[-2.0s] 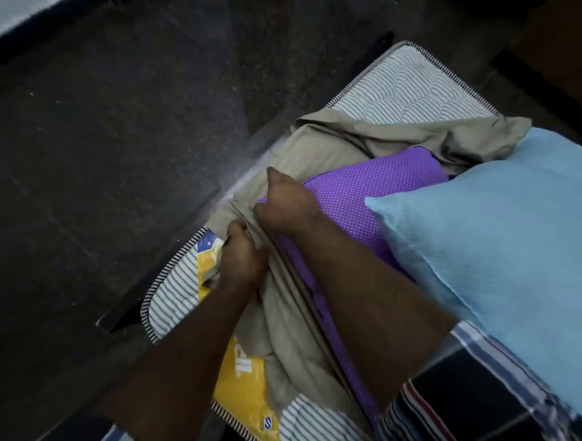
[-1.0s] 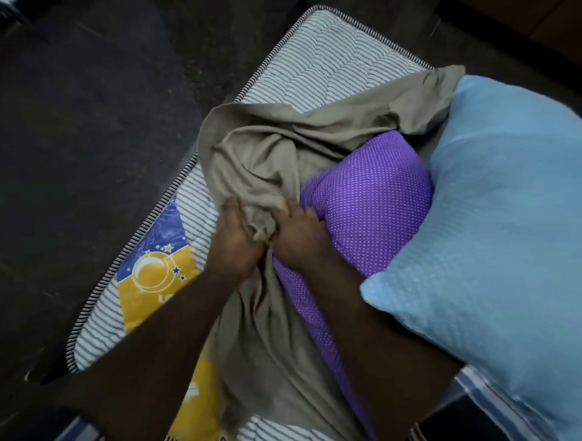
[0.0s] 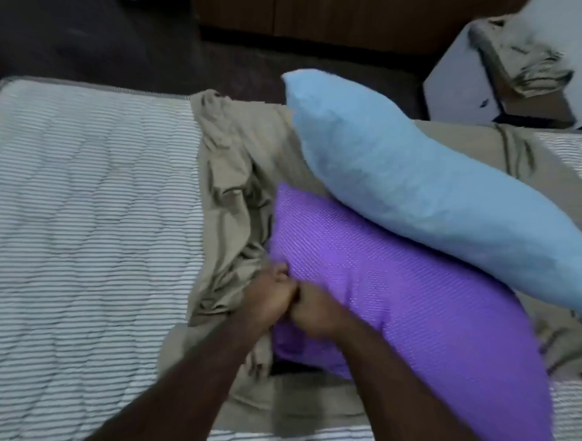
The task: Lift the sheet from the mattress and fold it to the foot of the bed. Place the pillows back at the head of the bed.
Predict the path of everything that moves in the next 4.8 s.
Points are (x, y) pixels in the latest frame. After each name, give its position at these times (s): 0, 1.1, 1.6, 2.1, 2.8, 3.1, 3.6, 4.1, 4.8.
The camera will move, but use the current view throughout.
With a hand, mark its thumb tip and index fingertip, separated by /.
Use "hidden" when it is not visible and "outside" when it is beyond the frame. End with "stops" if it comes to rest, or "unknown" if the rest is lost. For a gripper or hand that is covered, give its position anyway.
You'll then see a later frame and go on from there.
khaki bed sheet: (241, 191) (378, 241) stops
light blue pillow: (432, 186) (218, 277) (19, 212) outside outside stops
purple dotted pillow: (418, 314) (418, 314) (418, 314) (418, 314) (384, 325) (405, 306) (276, 239) outside outside
left hand: (294, 284)/(292, 286) (90, 308)/(100, 304) outside outside (268, 336)/(274, 287) (344, 300)/(318, 263) (186, 143)/(186, 176) outside outside
right hand: (277, 296)/(272, 288) (231, 256)/(267, 240) outside outside/(28, 252) (338, 348)/(326, 350) (385, 316)/(386, 306) (330, 327)/(315, 269) outside outside

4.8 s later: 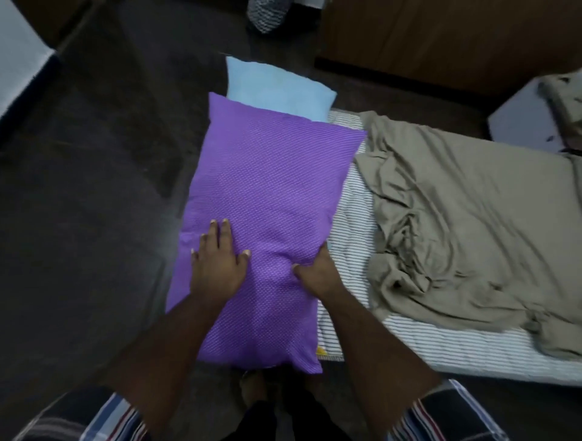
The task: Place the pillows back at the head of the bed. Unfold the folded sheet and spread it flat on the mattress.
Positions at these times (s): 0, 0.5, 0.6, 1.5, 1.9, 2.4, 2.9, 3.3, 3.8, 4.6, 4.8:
khaki bed sheet: (482, 223) (482, 223) (482, 223) (482, 223) (482, 223) (482, 223) (540, 250) (573, 231) (561, 204) (538, 238) (537, 242)
left hand: (247, 252)/(223, 223) (362, 288)/(360, 255) (382, 300)/(382, 266) (483, 313)/(480, 297) (536, 313)/(531, 297) outside outside outside outside outside outside
right hand: (291, 267)/(318, 244) (381, 300)/(409, 272) (413, 314)/(431, 290) (523, 341)/(523, 336) outside outside outside outside outside outside outside

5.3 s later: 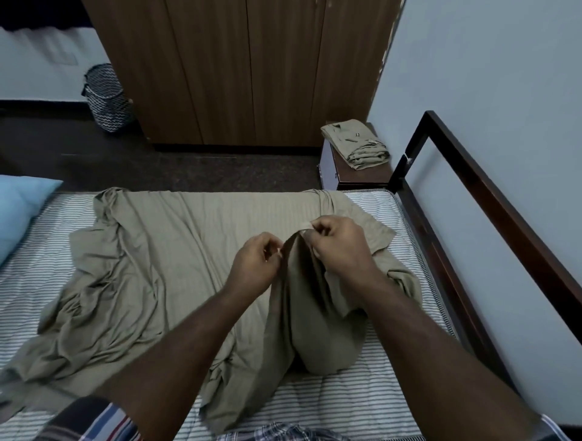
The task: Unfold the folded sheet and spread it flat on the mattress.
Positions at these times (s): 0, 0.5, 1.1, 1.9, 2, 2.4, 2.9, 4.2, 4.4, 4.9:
khaki bed sheet: (214, 277) (203, 274) (209, 272) (190, 267) (191, 267) (202, 271) (218, 311) (172, 318) (172, 306) (178, 300)
left hand: (277, 255)/(282, 253) (256, 274)/(252, 282) (262, 286)/(256, 300) (245, 255)/(245, 263) (270, 245)/(272, 251) (250, 289)/(248, 293) (256, 258)/(251, 260) (178, 272)/(188, 267) (179, 304)/(178, 306) (169, 276)/(174, 276)
right hand: (306, 230)/(311, 241) (349, 230)/(359, 219) (331, 226)/(325, 225) (313, 242)/(318, 215) (278, 264)/(274, 228) (276, 232)/(279, 235) (256, 262)/(264, 266) (192, 273)/(194, 274) (173, 254)/(172, 258) (197, 237)/(195, 241)

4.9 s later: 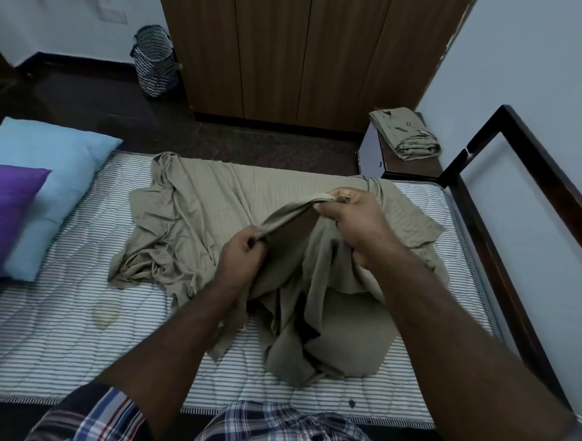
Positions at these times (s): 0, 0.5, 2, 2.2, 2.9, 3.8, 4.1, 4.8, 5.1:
khaki bed sheet: (282, 264) (290, 272) (209, 261) (223, 250) (226, 245) (255, 249) (221, 257) (219, 274) (215, 273)
left hand: (266, 241)/(268, 242) (299, 231)/(291, 236) (198, 237)/(203, 230) (185, 242)/(186, 238) (189, 207)/(198, 205) (198, 221)/(208, 223) (185, 222)/(191, 225) (153, 223)/(155, 226) (144, 223)/(150, 225)
right hand: (314, 206)/(317, 209) (290, 240)/(296, 244) (210, 244)/(208, 235) (251, 227)/(250, 232) (252, 225)/(260, 210) (196, 233)/(195, 220) (230, 231)/(227, 217) (198, 237)/(198, 228) (207, 236)/(196, 232)

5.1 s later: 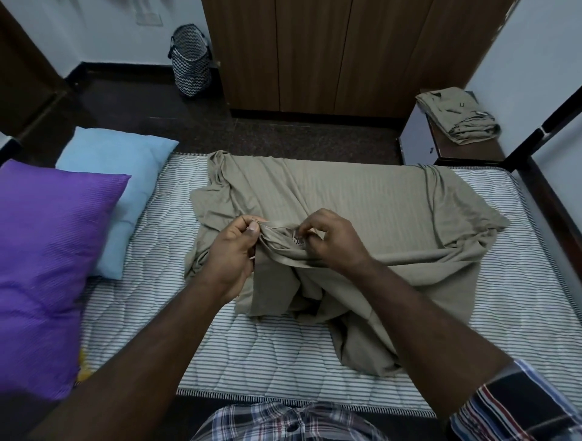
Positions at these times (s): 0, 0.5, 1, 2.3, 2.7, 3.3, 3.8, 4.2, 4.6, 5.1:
khaki bed sheet: (327, 273) (338, 244) (339, 258) (328, 257) (323, 252) (323, 245) (307, 247) (290, 181) (301, 186) (287, 217)
left hand: (258, 225)/(268, 227) (241, 230)/(249, 231) (211, 253)/(220, 250) (206, 284)/(215, 282) (209, 278)/(217, 276) (217, 276)/(222, 278) (160, 214)/(169, 214) (170, 65)/(179, 59) (189, 56)/(201, 55) (191, 87)/(203, 86)
right hand: (310, 235)/(301, 232) (309, 280)/(297, 281) (317, 320)/(324, 303) (274, 290)/(270, 289) (276, 314)/(271, 306) (285, 280)/(272, 261) (326, 214)/(316, 198) (374, 73)/(367, 51) (411, 99)/(400, 61) (392, 152)/(387, 147)

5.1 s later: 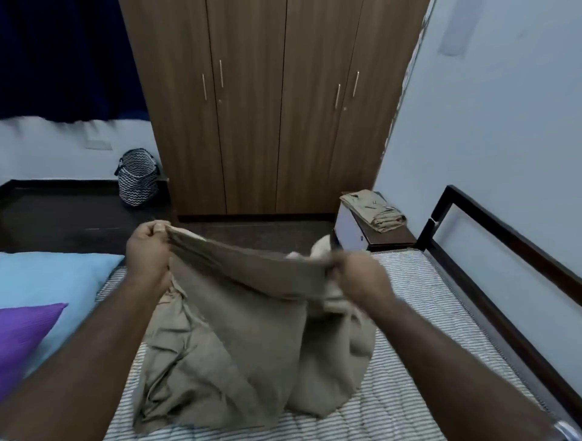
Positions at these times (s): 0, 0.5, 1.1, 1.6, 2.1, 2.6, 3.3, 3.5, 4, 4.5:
khaki bed sheet: (255, 332) (279, 337) (286, 342) (269, 335) (268, 300) (300, 239) (270, 288) (275, 304) (289, 327) (278, 297)
left hand: (160, 224)/(172, 224) (294, 247)/(286, 229) (271, 255)/(283, 257) (224, 259)/(247, 254) (170, 224)/(180, 230) (210, 165)/(221, 154) (184, 225)/(195, 214) (244, 228)/(242, 202) (311, 238)/(322, 238) (254, 187)/(262, 190)
right hand: (334, 263)/(329, 258) (301, 254)/(290, 251) (287, 279)/(281, 273) (288, 286)/(281, 285) (351, 187)/(344, 175) (463, 103)/(450, 83) (386, 222)/(378, 213) (341, 216)/(330, 209) (323, 273)/(324, 248) (356, 320)/(378, 286)

